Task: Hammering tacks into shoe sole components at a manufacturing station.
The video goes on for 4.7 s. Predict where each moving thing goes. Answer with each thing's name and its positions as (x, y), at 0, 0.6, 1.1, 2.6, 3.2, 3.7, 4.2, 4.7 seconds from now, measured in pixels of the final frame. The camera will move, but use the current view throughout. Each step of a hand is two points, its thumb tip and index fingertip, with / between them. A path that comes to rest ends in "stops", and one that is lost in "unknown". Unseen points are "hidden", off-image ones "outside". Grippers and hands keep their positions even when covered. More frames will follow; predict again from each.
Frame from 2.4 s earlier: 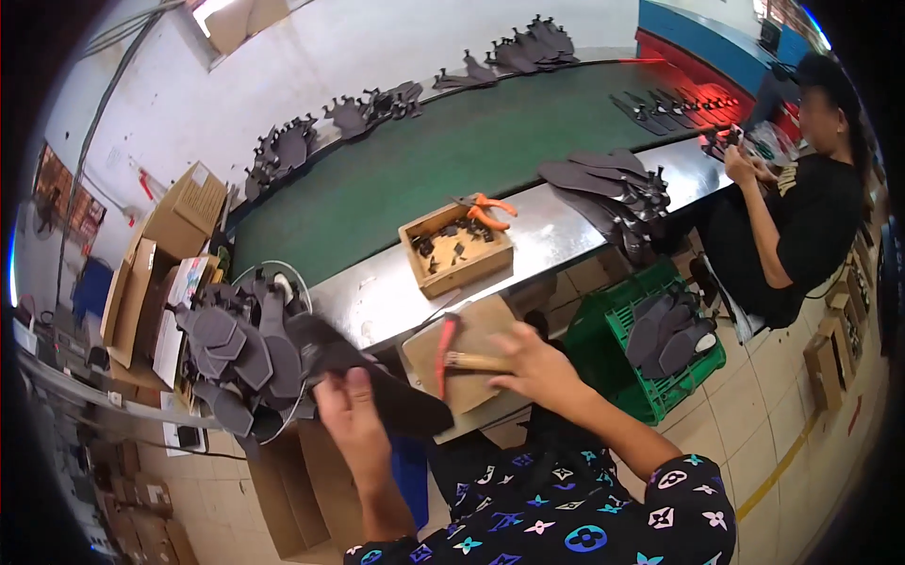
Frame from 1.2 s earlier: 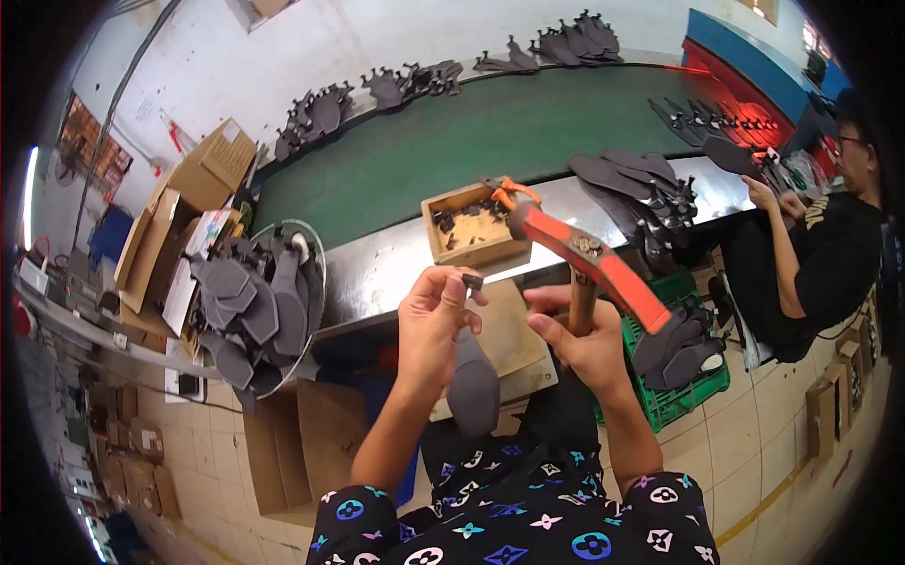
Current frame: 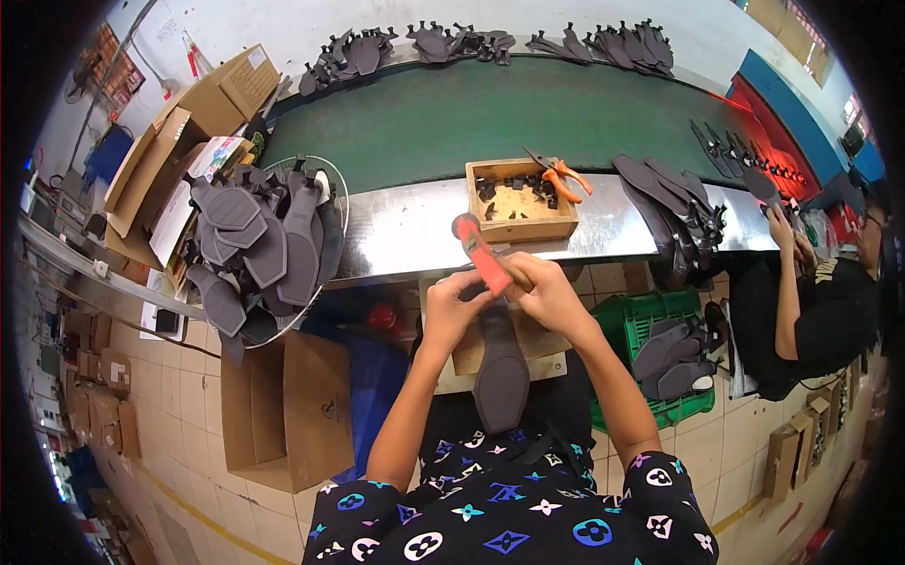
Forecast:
red-headed hammer with wooden handle: (498, 268) (538, 279) (539, 300) (516, 325) stops
dark gray heeled shoe sole: (499, 360) (500, 359) (502, 353) (500, 479) (508, 485) (500, 478) (280, 233) (242, 207)
small black heel tip tack: hidden (493, 283) hidden (539, 412) (531, 415) hidden hidden hidden
left hand: (489, 296)/(482, 276) (489, 296)/(494, 278) (502, 313)/(465, 240) (535, 445)/(547, 445) (539, 437)/(559, 454) (556, 434)/(571, 400) (265, 204)/(265, 195) (249, 206)/(233, 191)
right hand: (502, 286)/(498, 267) (537, 323)/(540, 287) (533, 329)/(536, 303) (563, 395)/(516, 410) (551, 398)/(507, 411) (554, 417)/(539, 396) (626, 320)/(634, 289) (677, 229)/(691, 227)

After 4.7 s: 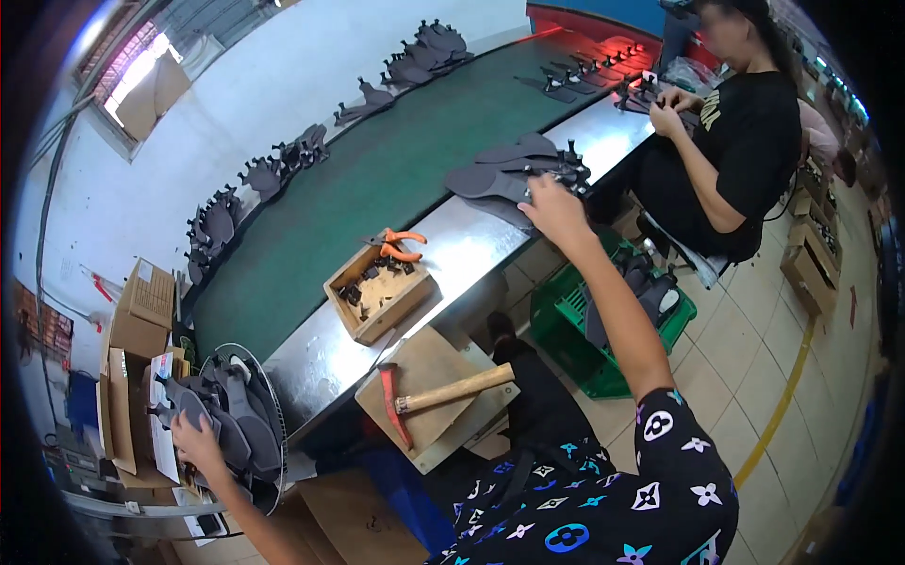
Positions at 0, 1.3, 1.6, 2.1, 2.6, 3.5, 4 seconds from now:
red-headed hammer with wooden handle: (430, 397) (571, 368) (596, 368) (478, 355) (457, 370) (387, 358) (390, 378)
dark gray heeled shoe sole: hidden (433, 415) (433, 415) (433, 415) (433, 415) (460, 414) (463, 417)
left hand: (199, 418)/(182, 413) (346, 303)/(346, 301) (357, 291)/(358, 287) (393, 429)/(366, 422) (391, 420)/(384, 400) (407, 374)/(394, 361) (406, 379)/(391, 366)
right hand: (523, 203)/(536, 190) (565, 395)/(575, 403) (559, 395)/(545, 372) (427, 421)/(424, 392) (420, 419)/(415, 399) (407, 367)/(398, 356) (417, 373)/(401, 364)

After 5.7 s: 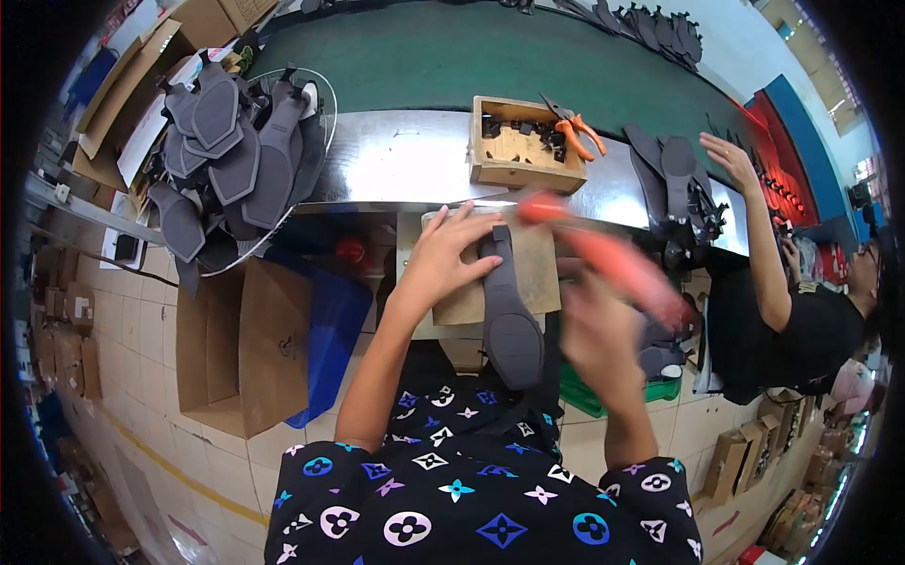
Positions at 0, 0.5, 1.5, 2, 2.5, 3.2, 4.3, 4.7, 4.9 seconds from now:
red-headed hammer with wooden handle: (601, 275) (507, 266) (508, 287) (508, 287) (508, 287) (508, 287) (582, 354) (621, 301) (655, 258)
dark gray heeled shoe sole: (509, 314) (500, 425) (495, 460) (501, 373) (254, 141) (281, 127) stops
dark gray heeled shoe sole: hidden hidden hidden hidden hidden (677, 167) (512, 313) stops
small black heel tip tack: (501, 232) (513, 345) (528, 379) hidden hidden hidden hidden hidden hidden
small black heel tip tack: hidden hidden hidden hidden hidden hidden hidden (527, 143) (573, 210)
left hand: (497, 260)/(498, 219) (513, 375)/(511, 376) (525, 402)/(549, 413) (517, 352)/(530, 326) (234, 120)/(226, 102) (436, 151)/(430, 78) (500, 151)/(502, 144) (521, 144)/(518, 138) (564, 208)/(563, 194)
right hand: (577, 313)/(581, 290) (522, 286)/(524, 255) (551, 374)/(493, 370) (579, 278)/(573, 256) (671, 244)/(680, 231) (657, 163)/(663, 161) (576, 357)/(573, 356) (603, 301)/(601, 286) (621, 264)/(608, 243)

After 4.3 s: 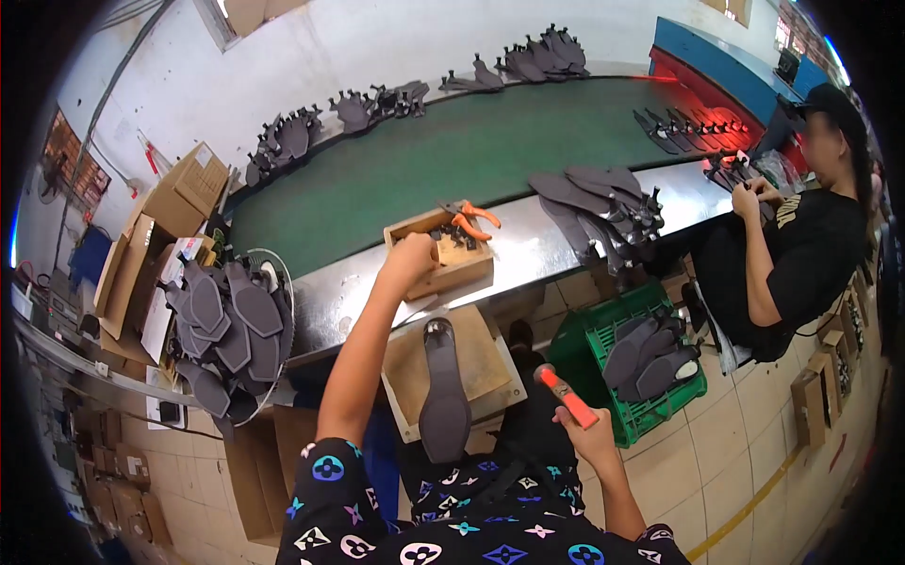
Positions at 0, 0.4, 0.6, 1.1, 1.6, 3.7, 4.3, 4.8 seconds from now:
red-headed hammer with wooden handle: (571, 404) (572, 347) (561, 304) (525, 337) (462, 293) (521, 359) (451, 378) (451, 378)
dark gray heeled shoe sole: (444, 393) (444, 393) (444, 393) (444, 393) (447, 399) (455, 405) (470, 517) (489, 556)
small black heel tip tack: hidden (440, 250) (463, 302) (443, 374) (444, 323) (446, 335) (445, 450) (461, 498)
left hand: (434, 260)/(434, 252) (434, 253)/(433, 248) (451, 305)/(452, 292) (432, 383)/(427, 345) (450, 339)/(433, 312) (447, 364)/(434, 317) (441, 472)/(459, 477) (445, 521)/(463, 520)
right hand: (560, 410)/(560, 409) (546, 357)/(545, 343) (514, 330)/(506, 314) (453, 384)/(450, 367) (457, 324)/(455, 309) (468, 385)/(463, 352) (456, 453)/(433, 427) (453, 514)/(449, 483)

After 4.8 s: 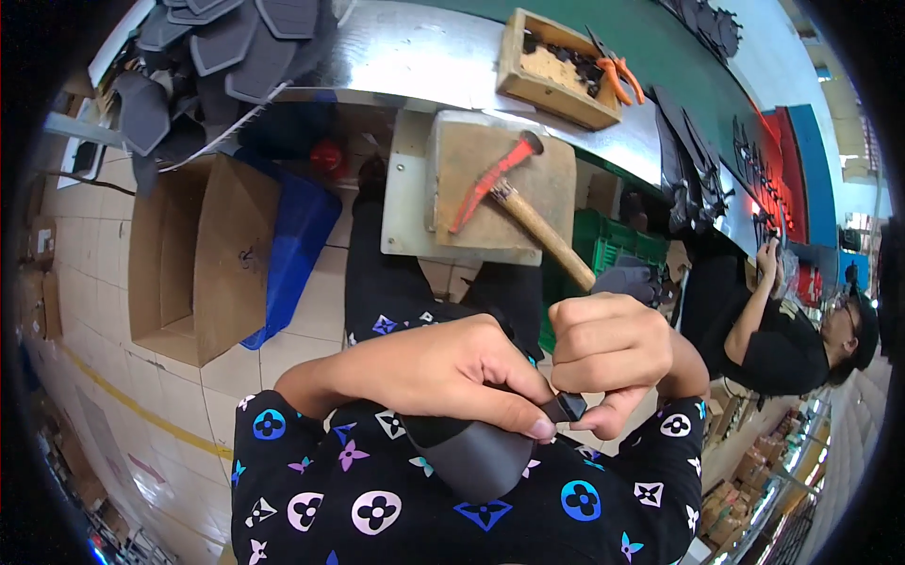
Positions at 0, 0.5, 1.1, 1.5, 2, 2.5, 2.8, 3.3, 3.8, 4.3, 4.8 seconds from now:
red-headed hammer with wooden handle: (519, 210) (519, 210) (519, 210) (519, 210) (519, 210) (596, 343) (607, 337) (689, 284) (676, 265) (570, 119) (505, 154)
dark gray heeled shoe sole: (478, 455) (500, 374) outside outside stops
dark gray heeled shoe sole: hidden hidden hidden (750, 193) (681, 110) (545, 233) (536, 226) (536, 226) (536, 226) (487, 232) (493, 249)
small black heel tip tack: hidden hidden hidden hidden hidden hidden hidden (650, 156) (610, 255) (519, 140) (515, 146)
left hand: (536, 433)/(540, 430) (551, 304)/(547, 301) outside outside (535, 53)/(505, 7) (528, 127)/(534, 83) (555, 61)/(555, 57) (614, 165)/(645, 160) (580, 254)/(624, 249) (506, 154)/(506, 132) (506, 171)/(506, 148)
right hand: (575, 432)/(557, 379) (557, 293)/(552, 266) (703, 200)/(713, 201) (720, 161)/(717, 162) (527, 189)/(611, 129) (581, 356)/(584, 363) (585, 343)/(579, 343) (659, 282)/(659, 242) (605, 270)/(611, 250) (548, 154)/(551, 141) (528, 179)/(532, 160)

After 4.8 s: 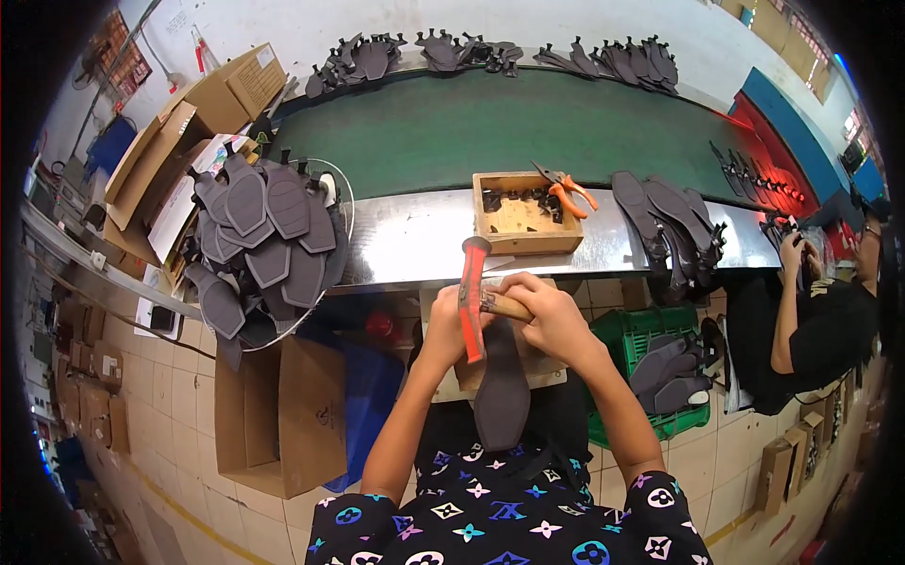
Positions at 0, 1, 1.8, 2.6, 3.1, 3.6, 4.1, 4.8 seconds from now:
red-headed hammer with wooden handle: (488, 302) (633, 329) (505, 349) (505, 349) (505, 349) (505, 349) (566, 369) (635, 390)
dark gray heeled shoe sole: (502, 379) (500, 374) (513, 466) (498, 491) (337, 370) (215, 304) hidden hidden
dark gray heeled shoe sole: hidden hidden hidden hidden hidden (669, 233) (514, 313) (474, 367)
small black heel tip tack: (495, 292) (495, 301) (518, 397) (552, 426) hidden hidden hidden hidden
left hand: (495, 314)/(490, 296) (501, 329)/(460, 260) (514, 421)/(529, 431) (532, 439)/(561, 466) (311, 349)/(308, 330) (203, 289)/(191, 285) (492, 307)/(465, 275) (473, 331)/(441, 289)
right hand: (510, 317)/(508, 300) (570, 364)/(584, 324) (522, 394)/(510, 361) (553, 445)/(541, 421) (561, 342)/(550, 334) (669, 236)/(683, 226) (545, 291)/(495, 287) (617, 412)/(622, 426)

